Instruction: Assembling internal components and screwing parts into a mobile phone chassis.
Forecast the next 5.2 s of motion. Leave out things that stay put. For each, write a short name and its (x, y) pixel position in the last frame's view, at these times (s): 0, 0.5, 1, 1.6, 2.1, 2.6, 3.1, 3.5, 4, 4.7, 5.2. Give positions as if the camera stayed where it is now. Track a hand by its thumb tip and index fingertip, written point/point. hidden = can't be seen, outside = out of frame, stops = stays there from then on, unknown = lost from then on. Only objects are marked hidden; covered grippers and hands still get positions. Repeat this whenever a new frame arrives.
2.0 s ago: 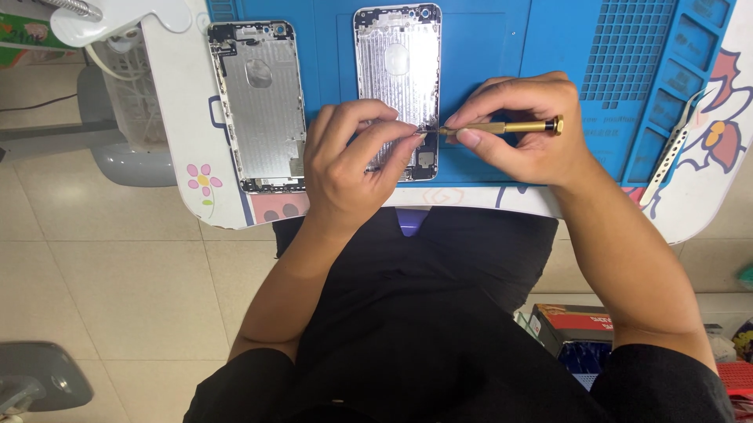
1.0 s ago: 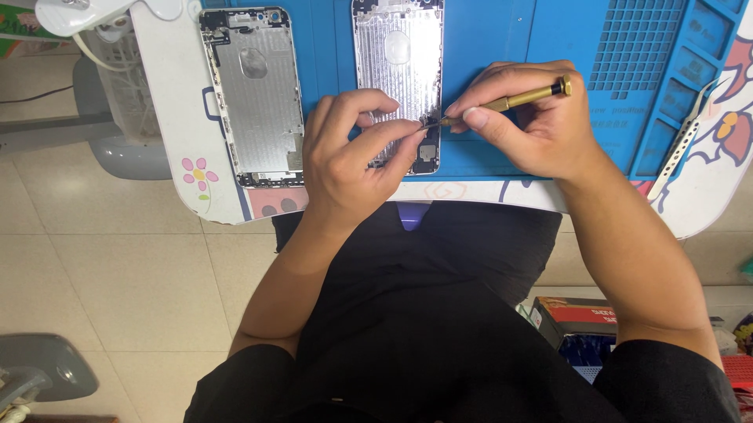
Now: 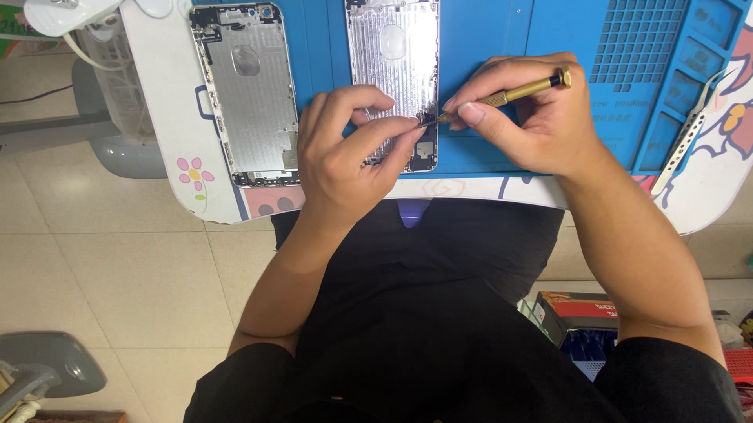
gold precision screwdriver: (502, 98) (504, 96) (507, 111) (471, 132) (471, 131) (510, 108) (533, 80) (530, 64) (519, 97) (500, 98) (500, 103)
left hand: (420, 130)/(410, 124) (412, 133)/(407, 120) (393, 135)/(405, 111) (395, 133)/(412, 113) (417, 127)/(417, 115) stops
right hand: (464, 104)/(462, 110) (466, 102)/(464, 109) (487, 125)/(467, 124) (447, 165)/(450, 146) (445, 161)/(444, 144) (554, 124)/(494, 70) (493, 77)/(492, 61) (482, 77)/(478, 69) (470, 104)/(475, 99) (454, 111)/(463, 107) (454, 113)/(461, 107)

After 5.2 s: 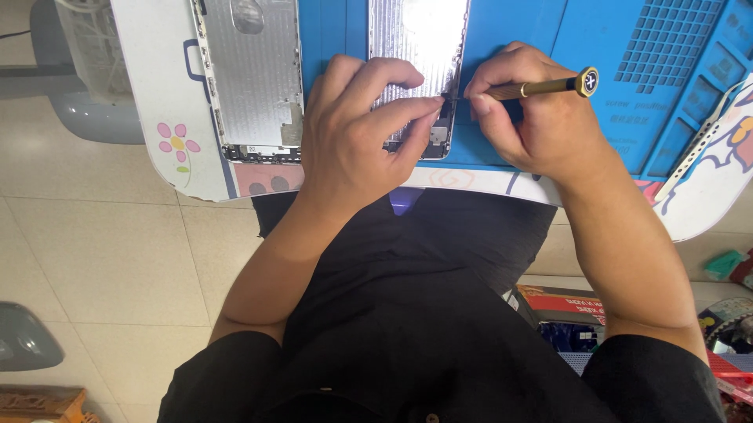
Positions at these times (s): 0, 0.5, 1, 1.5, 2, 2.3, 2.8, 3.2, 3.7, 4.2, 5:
gold precision screwdriver: (524, 89) (519, 95) (515, 99) (513, 98) (515, 94) (515, 96) (511, 95) (507, 95) (548, 59) (558, 61) (576, 74)
right hand: (473, 97)/(482, 91) (469, 101)/(484, 94) (467, 105)/(481, 97) (467, 103)/(478, 93) (470, 105)/(478, 94) (468, 104)/(478, 92) (466, 106)/(478, 90) (464, 107)/(473, 96) (496, 75)/(501, 84) (509, 62)/(513, 64) (542, 63)/(541, 45)

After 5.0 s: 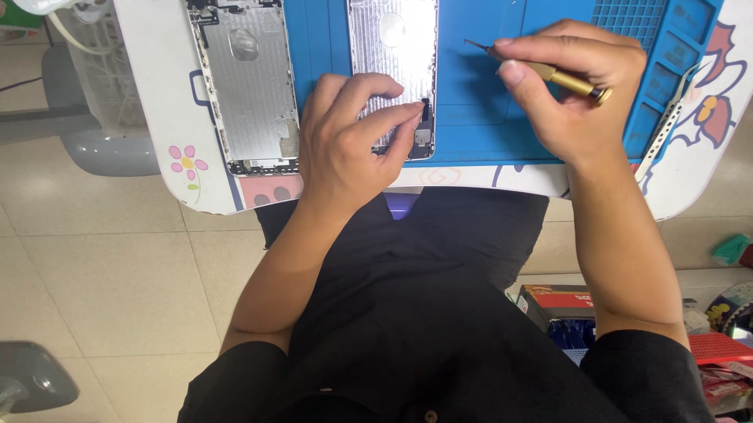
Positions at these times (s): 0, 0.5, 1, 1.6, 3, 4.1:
gold precision screwdriver: (539, 71) (511, 135) (497, 135) (494, 133) (499, 147) (456, 143)
right hand: (508, 63)/(505, 48) (495, 130)/(498, 103) (480, 132)/(485, 105) (476, 133)/(480, 105) (486, 138)/(486, 116) (445, 135)/(442, 118)

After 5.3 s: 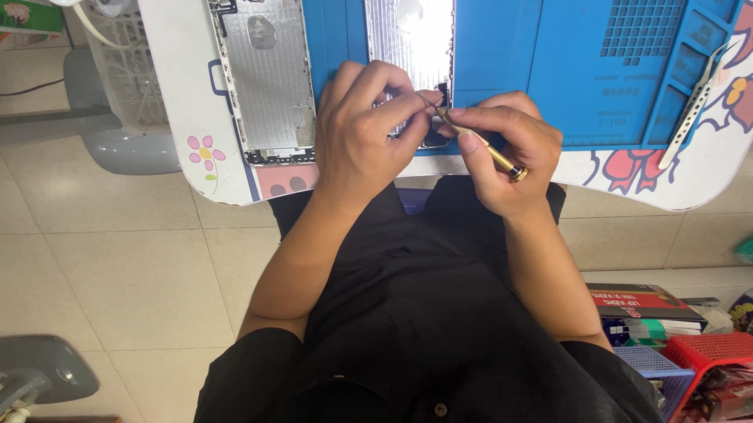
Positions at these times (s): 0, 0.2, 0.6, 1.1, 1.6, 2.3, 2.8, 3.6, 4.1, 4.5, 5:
gold precision screwdriver: (473, 137) (473, 138) (495, 132) (509, 129) (520, 130) (525, 129) (534, 128) (531, 132) stops
left hand: (428, 108)/(428, 104) (430, 108)/(428, 103) (429, 104)/(429, 97) (434, 113)/(425, 100) (448, 124)/(441, 109) (452, 130)/(446, 120) stops
right hand: (461, 130)/(457, 115) (459, 130)/(457, 115) (488, 123)/(483, 107) (494, 124)/(494, 106) (512, 122)/(500, 117) (516, 123)/(502, 120) (536, 125)/(507, 121) (521, 129)/(501, 124) stops

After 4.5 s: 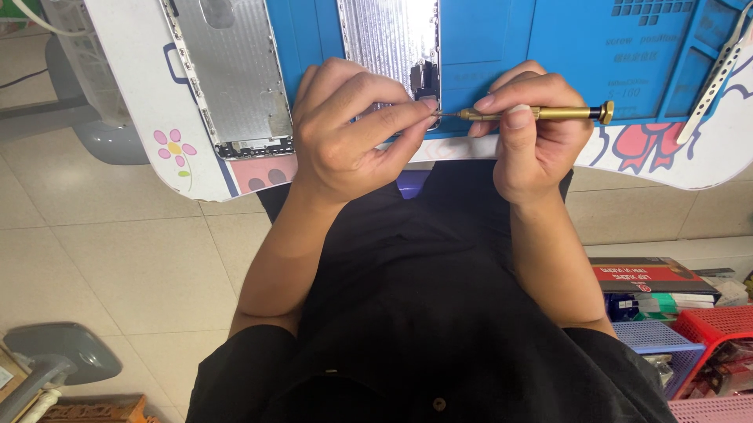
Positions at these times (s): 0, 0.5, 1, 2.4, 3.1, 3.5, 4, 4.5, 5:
gold precision screwdriver: (527, 114) (526, 115) (511, 102) (478, 105) (506, 103) (538, 76) (543, 26) (520, 53) (517, 60)
left hand: (435, 112)/(428, 108) (436, 114)/(428, 109) (393, 92)/(406, 69) (412, 90)/(417, 69) (414, 91)/(421, 73) (409, 92)/(411, 79) (402, 99)/(401, 88) (410, 95)/(410, 83) (411, 93)/(417, 80)
right hand: (513, 110)/(492, 104) (512, 112)/(493, 105) (500, 113)/(481, 95) (443, 127)/(449, 110) (505, 136)/(503, 57) (520, 74)/(526, 41) (516, 31)/(505, 45) (477, 49)/(481, 59) (471, 53)/(479, 60)

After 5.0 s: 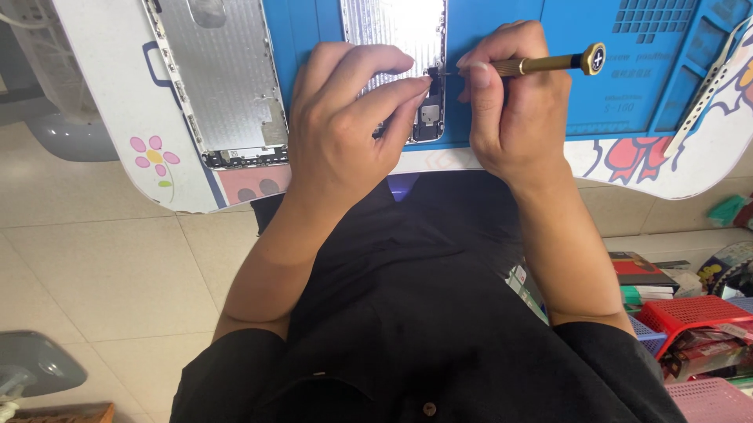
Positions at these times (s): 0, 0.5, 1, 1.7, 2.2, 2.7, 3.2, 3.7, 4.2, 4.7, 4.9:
gold precision screwdriver: (525, 66) (516, 72) (506, 81) (495, 88) (475, 108) (460, 99) (459, 97) hidden hidden hidden hidden
right hand: (479, 56)/(485, 64) (473, 62)/(476, 69) (465, 72)/(468, 74) (452, 72)/(464, 74) (435, 86)/(445, 55) (440, 91)/(481, 101) (473, 92)/(483, 91) (460, 95)/(476, 80) (450, 103)/(459, 83) (461, 97)/(458, 71) (448, 98)/(453, 75)

